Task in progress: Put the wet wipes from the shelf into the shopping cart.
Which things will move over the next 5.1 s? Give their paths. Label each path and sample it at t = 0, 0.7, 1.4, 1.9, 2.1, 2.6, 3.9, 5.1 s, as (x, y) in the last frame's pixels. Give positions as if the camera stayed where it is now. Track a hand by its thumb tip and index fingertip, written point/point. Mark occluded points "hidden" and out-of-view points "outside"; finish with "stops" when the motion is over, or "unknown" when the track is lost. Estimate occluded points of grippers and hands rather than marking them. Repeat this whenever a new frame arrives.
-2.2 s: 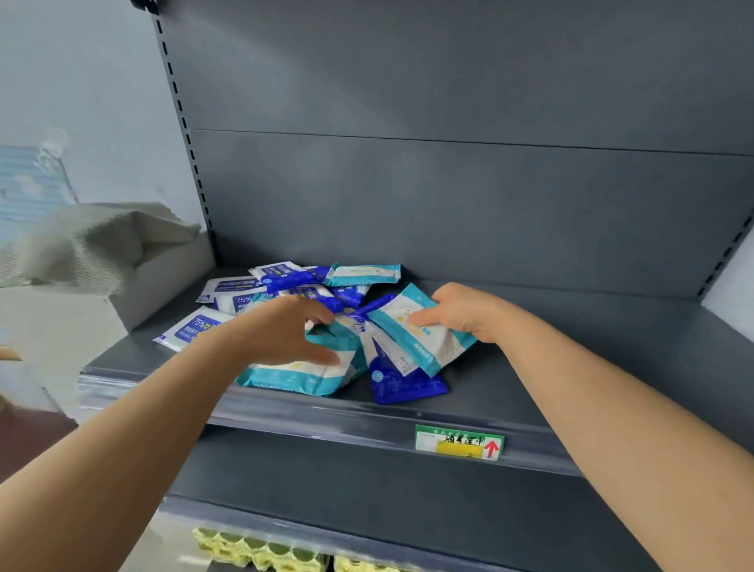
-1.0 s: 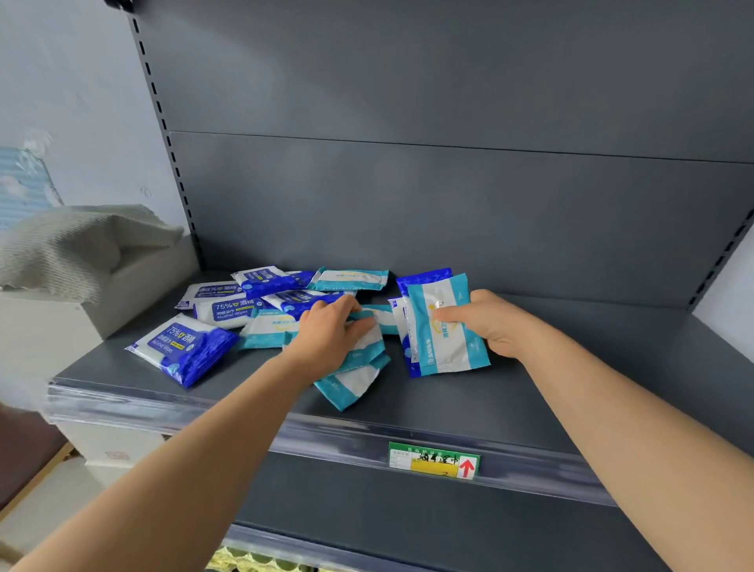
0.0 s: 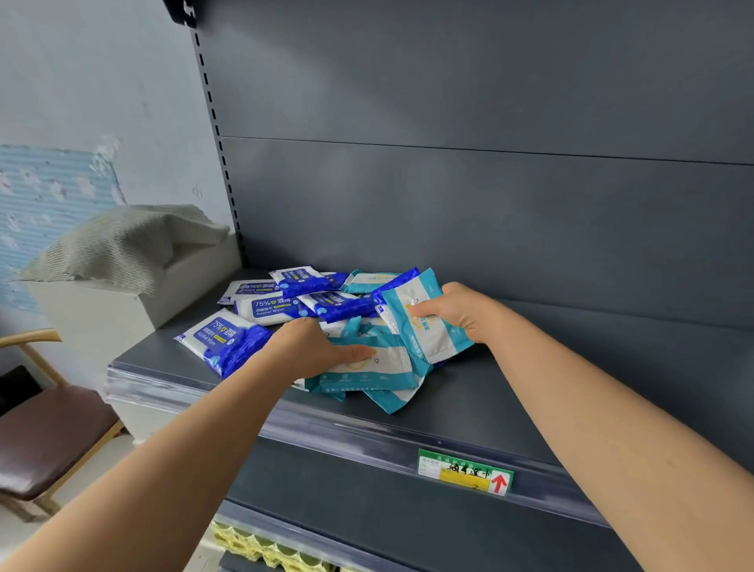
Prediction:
teal and blue wipe packs: (426, 318) (475, 347) (717, 385) outside outside outside outside hidden
bunch of teal wipe packs: (368, 363) (405, 356) (602, 357) outside outside outside outside hidden
left hand: (372, 347)/(319, 351) (409, 345)/(381, 338) (623, 358)/(585, 326) outside outside outside outside outside
right hand: (408, 313)/(415, 313) (459, 337)/(455, 337) (695, 359)/(686, 349) outside outside outside outside outside

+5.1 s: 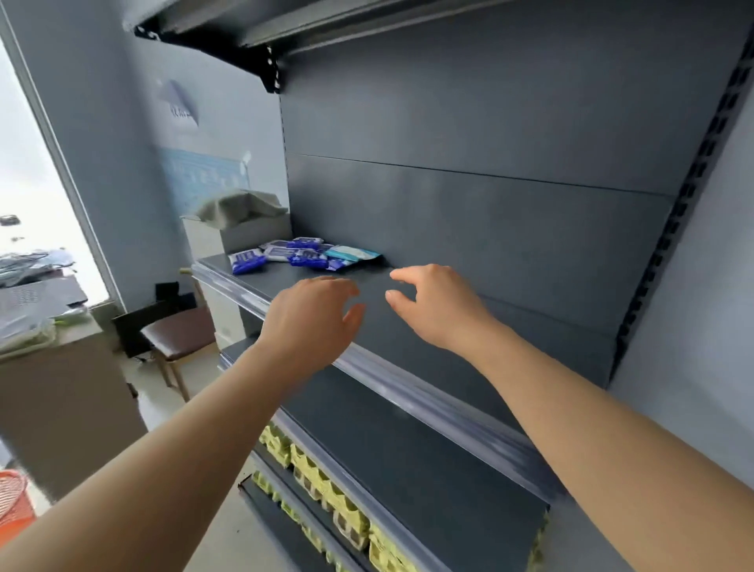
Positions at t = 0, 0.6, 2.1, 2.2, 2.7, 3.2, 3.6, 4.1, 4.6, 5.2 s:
bunch of blue wipe packs: (289, 254) (289, 254) (304, 262) (305, 261) (303, 260) (299, 262) (299, 258) (327, 260) (325, 247) (321, 277)
teal and white wipe pack: (352, 254) (352, 254) (332, 258) (332, 258) (326, 246) (322, 248) (323, 243) (353, 245) (350, 225) (345, 258)
left hand: (362, 297)/(360, 284) (270, 246)/(265, 242) (298, 228)/(287, 246) (302, 241)/(288, 247) (299, 248)/(298, 245) (292, 249)/(294, 245) (293, 244)/(296, 239) (323, 249)/(326, 243) (318, 233)/(319, 230) (310, 267)/(309, 258)
right hand: (390, 286)/(389, 268) (332, 236)/(340, 230) (323, 254)/(353, 253) (322, 255)/(355, 251) (311, 249)/(322, 245) (305, 250)/(322, 245) (307, 244)/(327, 236) (338, 247)/(358, 238) (337, 228)/(354, 221) (332, 263)/(347, 253)

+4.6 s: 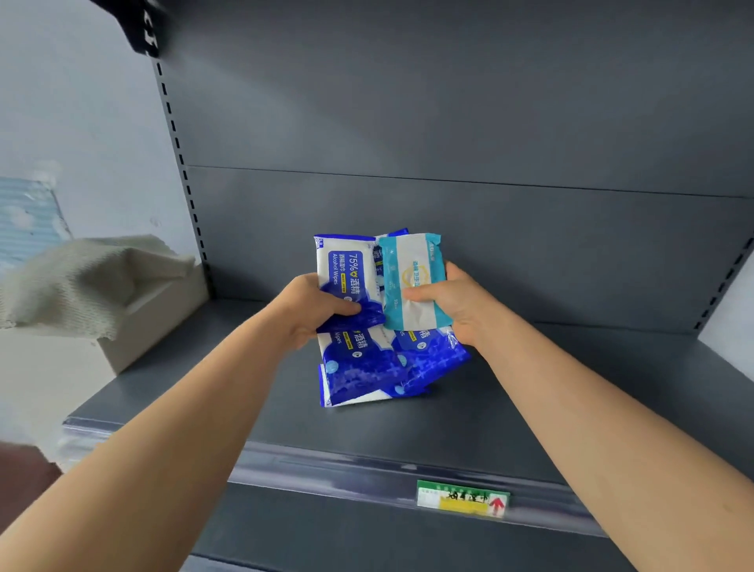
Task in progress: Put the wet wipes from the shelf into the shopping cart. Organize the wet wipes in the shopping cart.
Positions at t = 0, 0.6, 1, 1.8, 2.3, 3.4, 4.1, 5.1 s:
bunch of blue wipe packs: (375, 323) (375, 370) (485, 346) outside outside outside outside outside
teal and white wipe pack: (413, 281) (415, 332) (546, 308) outside outside outside outside outside
left hand: (362, 305)/(345, 295) (367, 364)/(347, 347) (479, 331)/(464, 312) outside outside outside outside outside/(753, 532)
right hand: (400, 292)/(411, 273) (401, 346)/(410, 322) (525, 319)/(536, 297) outside outside outside outside outside

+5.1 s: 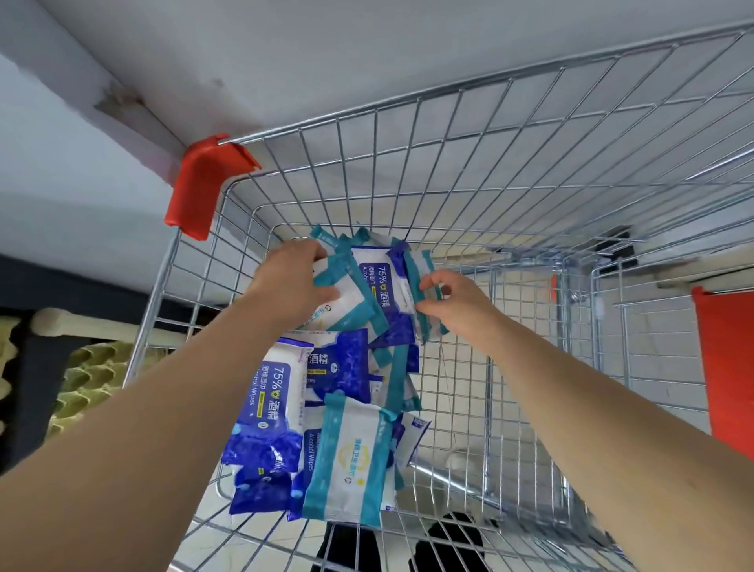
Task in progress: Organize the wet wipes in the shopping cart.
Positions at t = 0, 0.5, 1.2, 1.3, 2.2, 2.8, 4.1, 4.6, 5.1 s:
teal and blue wipe packs: (426, 289) (481, 284) (583, 306) stops
bunch of teal wipe packs: (339, 289) (389, 265) (516, 303) (516, 303) (509, 291) stops
blue alcohol wipe pack: (335, 366) (335, 366) (335, 366) (335, 366) (346, 331) (301, 241) (511, 390) (507, 413) (504, 407)
blue alcohol wipe packs: (384, 292) (384, 292) (384, 292) (384, 292) (389, 288) (393, 283) (603, 451) (620, 480) (620, 452)
left hand: (340, 289)/(326, 256) (402, 240)/(382, 211) (518, 278)/(496, 257) (511, 280)/(489, 252) (350, 347)/(333, 302) (299, 247)/(277, 224) (524, 379)/(513, 354) (504, 393)/(492, 361) (474, 477)/(454, 454)
right hand: (415, 304)/(419, 288) (461, 303)/(492, 262) (573, 327)/(586, 291) (566, 330)/(590, 297) (397, 306)/(421, 270) (393, 283)/(423, 260) (585, 438)/(582, 422) (552, 435)/(543, 408) (507, 476)/(497, 441)

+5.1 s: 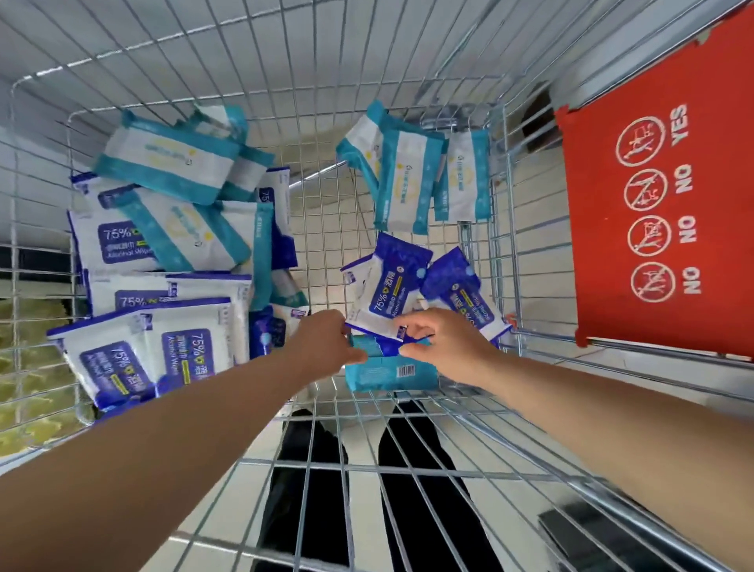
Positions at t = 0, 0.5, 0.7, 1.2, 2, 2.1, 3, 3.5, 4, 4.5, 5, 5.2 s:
teal and white wipe pack: (391, 372) (378, 379) (350, 306) (418, 169) (420, 153) (420, 153) (420, 153) hidden hidden hidden hidden hidden
teal and white wipe pack: (167, 158) (167, 158) (167, 158) (167, 158) (132, 131) (114, 141) (205, 218) (282, 129) (380, 170) (331, 183) stops
teal and white wipe packs: (232, 147) (232, 147) (232, 147) (232, 147) (227, 158) (220, 157) (308, 155) (407, 123) (455, 143) (436, 150) stops
blue alcohol wipe pack: (106, 363) (106, 363) (106, 363) (106, 363) (106, 363) (106, 363) (106, 363) (106, 363) (106, 363) (106, 363) (111, 345) (129, 341)
blue alcohol wipe pack: (188, 348) (188, 348) (188, 348) (188, 348) (188, 348) (188, 348) (188, 348) (188, 348) (188, 348) (188, 348) (156, 347) (171, 331)
left hand: (368, 357)/(349, 341) (351, 351)/(343, 345) (336, 284)/(336, 289) (278, 147)/(278, 141) (122, 135)/(80, 114) (111, 144)/(67, 125) (193, 211)/(186, 173) (281, 114)/(256, 93) (380, 138)/(359, 112) (159, 298)/(142, 261) (126, 305)/(128, 280) (146, 299)/(146, 271)
right hand: (399, 349)/(391, 320) (386, 358)/(381, 321) (369, 329)/(365, 301) (442, 163)/(431, 145) (230, 145)/(239, 144) (221, 136)/(237, 152) (329, 157)/(320, 158) (435, 136)/(438, 131) (474, 146)/(481, 111) (248, 271)/(243, 225) (217, 321)/(224, 295) (226, 310)/(236, 269)

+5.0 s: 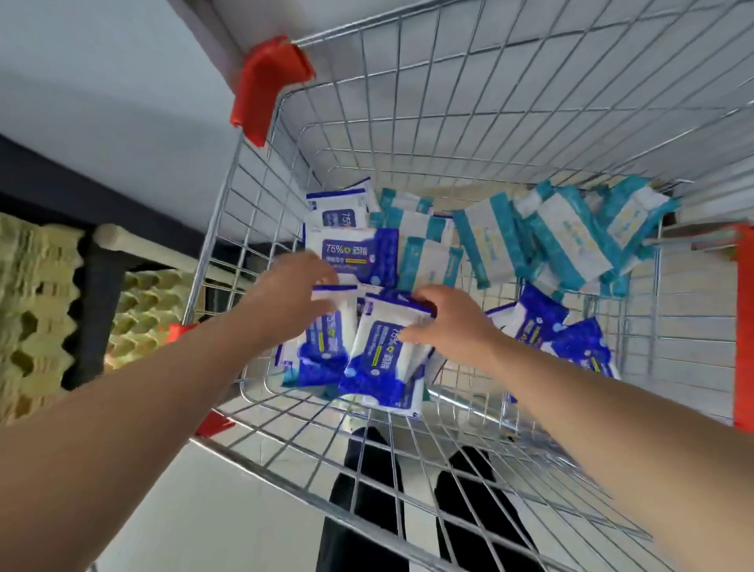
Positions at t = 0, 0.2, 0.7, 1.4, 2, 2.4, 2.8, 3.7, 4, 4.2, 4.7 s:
blue alcohol wipe pack: (326, 335) (333, 335) (396, 321) (525, 368) (526, 398) (526, 398) (526, 398) (526, 398) hidden hidden hidden
blue alcohol wipe pack: (385, 348) (394, 338) (473, 319) (595, 387) (593, 421) (593, 421) (593, 421) (593, 421) hidden hidden hidden
blue alcohol wipe pack: (352, 255) (352, 255) (352, 255) (352, 255) (352, 255) (362, 259) (335, 294) (445, 336) (540, 366) (544, 401) (536, 403)
blue alcohol wipe pack: hidden hidden (401, 375) (401, 375) (401, 375) (401, 375) (401, 375) (527, 337) (615, 389) (618, 416) (611, 434)
left hand: (334, 305)/(336, 284) (345, 303)/(346, 280) (412, 283)/(411, 263) (543, 334)/(522, 319) (431, 272)/(429, 258) (359, 275)/(350, 226) (341, 298)/(328, 278) (442, 323)/(428, 308) (531, 356)/(514, 341) (541, 391)/(521, 370) (398, 290)/(393, 263)
right hand: (399, 335)/(407, 315) (409, 328)/(414, 295) (492, 303)/(486, 286) (602, 360)/(598, 330) (514, 299)/(502, 270) (444, 305)/(439, 261) (414, 308)/(418, 299) (537, 307)/(531, 296) (621, 362)/(618, 356) (612, 383)/(603, 377) (493, 297)/(476, 261)

